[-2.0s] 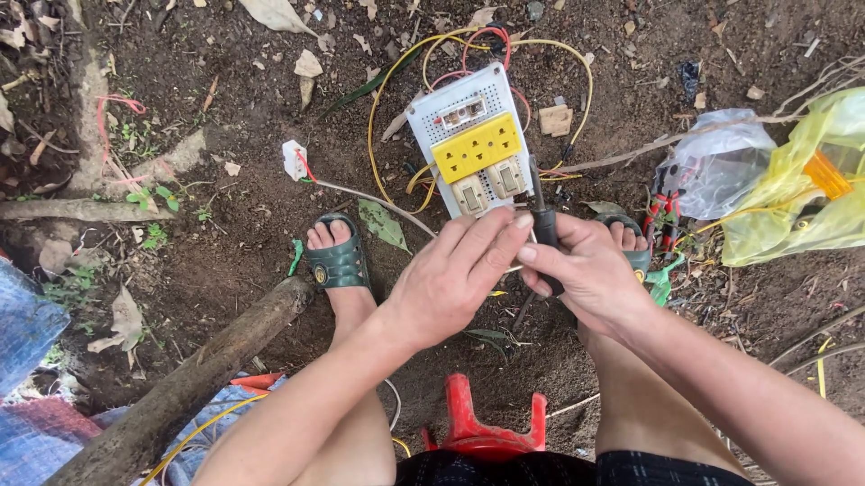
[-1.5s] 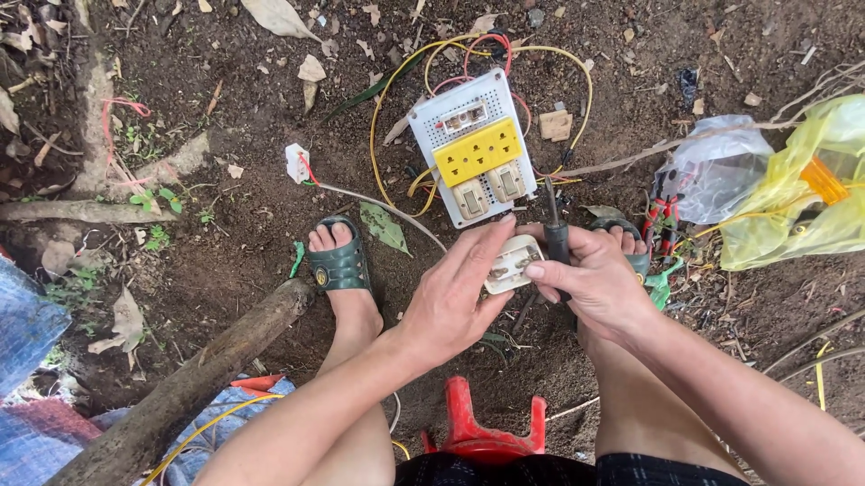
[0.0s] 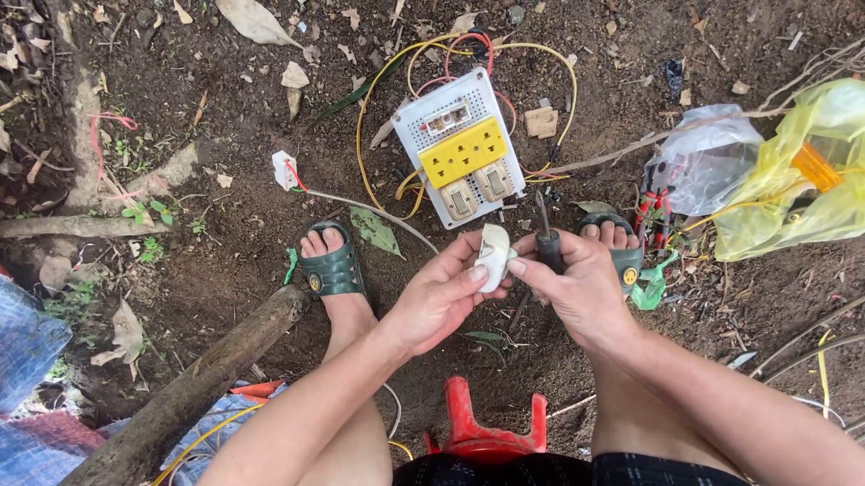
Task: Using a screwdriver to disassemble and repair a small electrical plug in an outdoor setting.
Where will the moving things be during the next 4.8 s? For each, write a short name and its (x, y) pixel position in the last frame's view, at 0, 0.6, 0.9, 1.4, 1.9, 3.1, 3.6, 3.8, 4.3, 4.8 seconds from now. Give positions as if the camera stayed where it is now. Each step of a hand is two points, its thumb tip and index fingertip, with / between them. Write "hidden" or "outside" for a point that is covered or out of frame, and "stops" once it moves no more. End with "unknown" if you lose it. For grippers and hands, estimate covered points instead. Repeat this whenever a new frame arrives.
white plastic plug housing: (493, 257) (488, 256) (488, 256) (491, 260) (484, 275) hidden hidden hidden hidden hidden
black-handled screwdriver: (547, 243) (550, 247) (551, 246) (550, 246) (549, 250) (542, 264) (577, 273) (578, 287) (533, 308) (593, 275)
small green circuit board: hidden (512, 267) (511, 268) (521, 263) (517, 274) (519, 293) stops
left hand: (483, 266)/(503, 239) (484, 270)/(496, 226) (475, 268)/(495, 231) (490, 279)/(499, 231) (467, 272)/(499, 248) (508, 311)/(521, 299) (499, 305)/(512, 296) (499, 305)/(512, 297) (500, 309)/(507, 303) (501, 302)/(514, 295)
right hand: (512, 264)/(519, 249) (522, 265)/(521, 252) (523, 265)/(520, 252) (526, 264)/(517, 251) (529, 269)/(520, 256) (529, 290)/(512, 276) (529, 287)/(518, 274) (533, 295)/(521, 275) (515, 297)/(507, 293) (543, 287)/(536, 288)

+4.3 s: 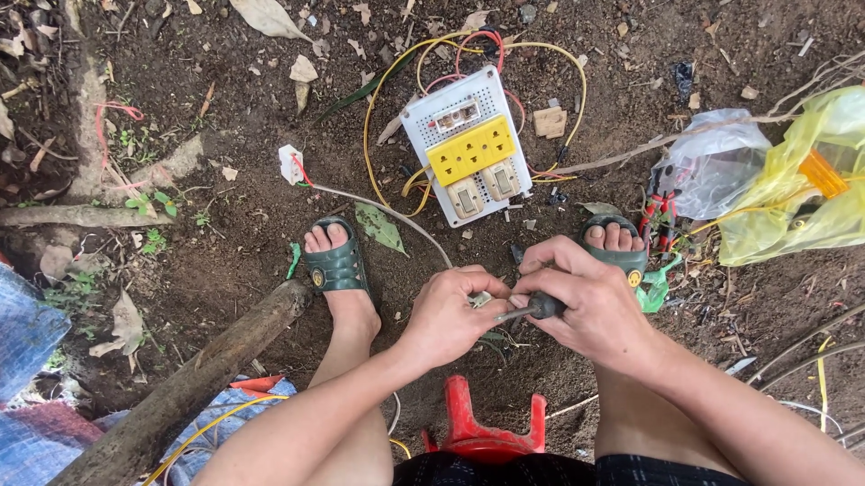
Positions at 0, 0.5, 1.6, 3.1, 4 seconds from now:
white plastic plug housing: hidden hidden (476, 320) (479, 327) (477, 294)
black-handled screwdriver: (539, 306) (600, 275) (603, 285) (573, 282) (581, 245)
small green circuit board: (519, 289) (519, 287) (519, 287) (525, 305) (547, 275)
left hand: (505, 307)/(513, 302) (507, 301)/(520, 294) (507, 301)/(519, 293) (515, 310)/(521, 316) (486, 249)/(509, 274)
right hand: (521, 296)/(513, 292) (550, 286)/(543, 287) (556, 298)/(551, 282) (543, 316)/(525, 277) (552, 289)/(546, 265)

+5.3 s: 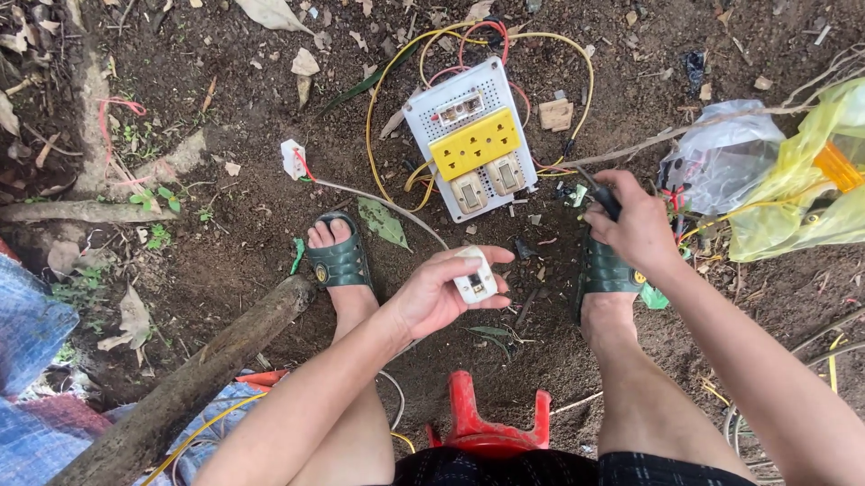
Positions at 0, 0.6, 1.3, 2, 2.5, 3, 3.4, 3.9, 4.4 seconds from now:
white plastic plug housing: (473, 277) (500, 276) (500, 271) (503, 277) (506, 278) (504, 268) (505, 276) stops
black-handled screwdriver: (601, 194) (526, 295) (530, 283) (560, 265) (550, 286) (505, 302) (527, 279) (573, 261) (562, 269)
left hand: (478, 259)/(510, 256) (496, 257)/(522, 245) (489, 248)/(518, 241) (490, 249)/(528, 243) (493, 252)/(528, 249) (492, 253)/(512, 253) (494, 252)/(516, 253) (502, 255)/(529, 254) (497, 253)/(524, 252)
right hand: (589, 223)/(596, 183) (527, 295)/(516, 266) (533, 290)/(522, 253) (544, 271)/(552, 235) (536, 284)/(531, 258) (518, 295)/(501, 277) (531, 288)/(519, 250) (554, 269)/(564, 229) (549, 279)/(551, 239)

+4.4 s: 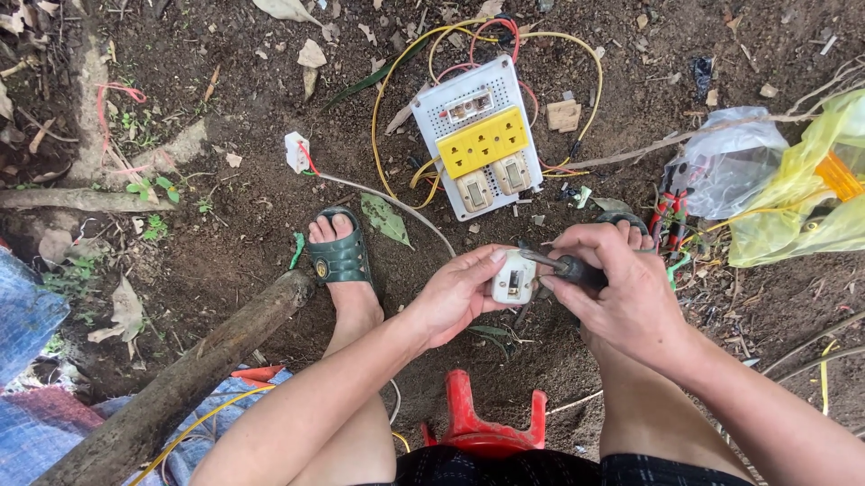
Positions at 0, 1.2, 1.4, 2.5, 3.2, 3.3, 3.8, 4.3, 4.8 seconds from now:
black-handled screwdriver: (569, 269) (580, 265) (582, 266) (529, 297) (519, 294) (518, 293) (573, 281) (597, 294) (568, 292)
right hand: (556, 278)/(559, 238) (562, 281)/(574, 241) (562, 280)/(572, 242) (542, 296)/(525, 270) (535, 298)/(522, 272) (531, 293)/(516, 268) (579, 307)/(574, 257) (599, 314)/(603, 276) (583, 309)/(577, 282)

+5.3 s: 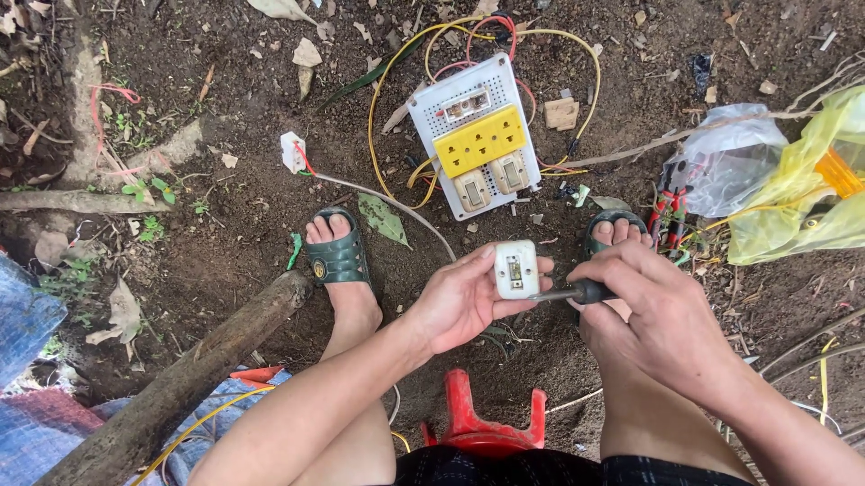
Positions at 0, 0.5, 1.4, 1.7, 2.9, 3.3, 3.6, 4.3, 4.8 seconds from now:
white plastic plug housing: (516, 269) (536, 275) (519, 281) (517, 275) (521, 269) (515, 266) stops
black-handled screwdriver: (582, 290) (617, 271) (647, 289) (665, 287) (560, 308) (554, 297) (538, 291) (592, 295) (542, 279)
left hand: (495, 247)/(529, 248) (524, 294)/(533, 261) (497, 262)/(531, 256) (500, 258)/(521, 259) (498, 261)/(522, 252) (491, 257)/(517, 246) (488, 259)/(506, 251) (496, 256)/(515, 246) (495, 254)/(513, 247)
right hand: (584, 302)/(574, 279) (574, 268)/(551, 254) (584, 288)/(574, 265) (588, 289)/(595, 277) (536, 283)/(547, 289) (530, 275)/(547, 283) (523, 282)/(534, 281) (591, 315)/(595, 263) (584, 302)/(557, 275)

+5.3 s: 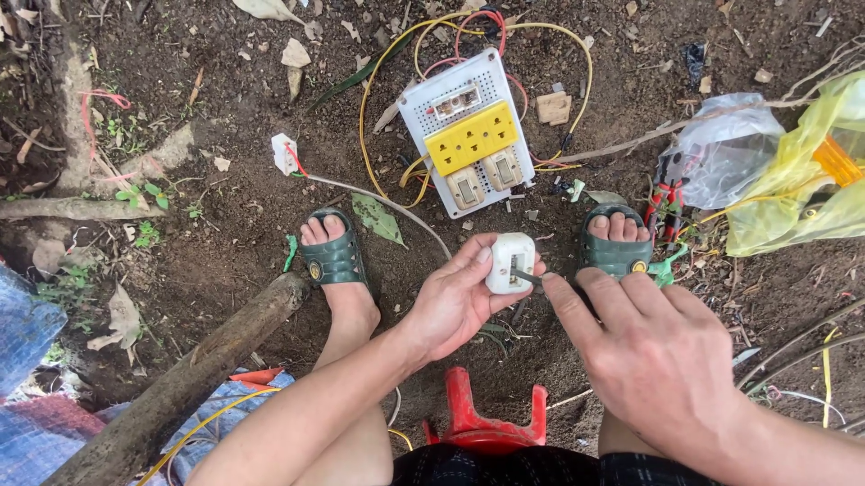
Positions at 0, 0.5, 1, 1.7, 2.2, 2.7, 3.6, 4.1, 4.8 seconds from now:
white plastic plug housing: (510, 263) (510, 263) (507, 263) (508, 264) (508, 264) (508, 267) (523, 264) (516, 264) (485, 255)
black-handled screwdriver: (535, 279) (532, 276) (525, 268) (522, 277) (527, 272) (523, 273) (574, 253) stops
left hand: (492, 255)/(511, 245) (488, 255)/(507, 245) (485, 252)/(502, 243) (488, 254)/(508, 245) (488, 254)/(506, 243) (487, 255)/(504, 246) (519, 278)/(515, 236) (512, 285)/(515, 224) (490, 282)/(493, 222)
right hand: (578, 304)/(550, 277) (571, 303)/(544, 269) (547, 282)/(561, 296) (562, 300)/(562, 300) (565, 293)/(567, 296) (565, 299)/(563, 299) (550, 249)/(524, 251) (545, 254)/(517, 256) (545, 300)/(520, 255)

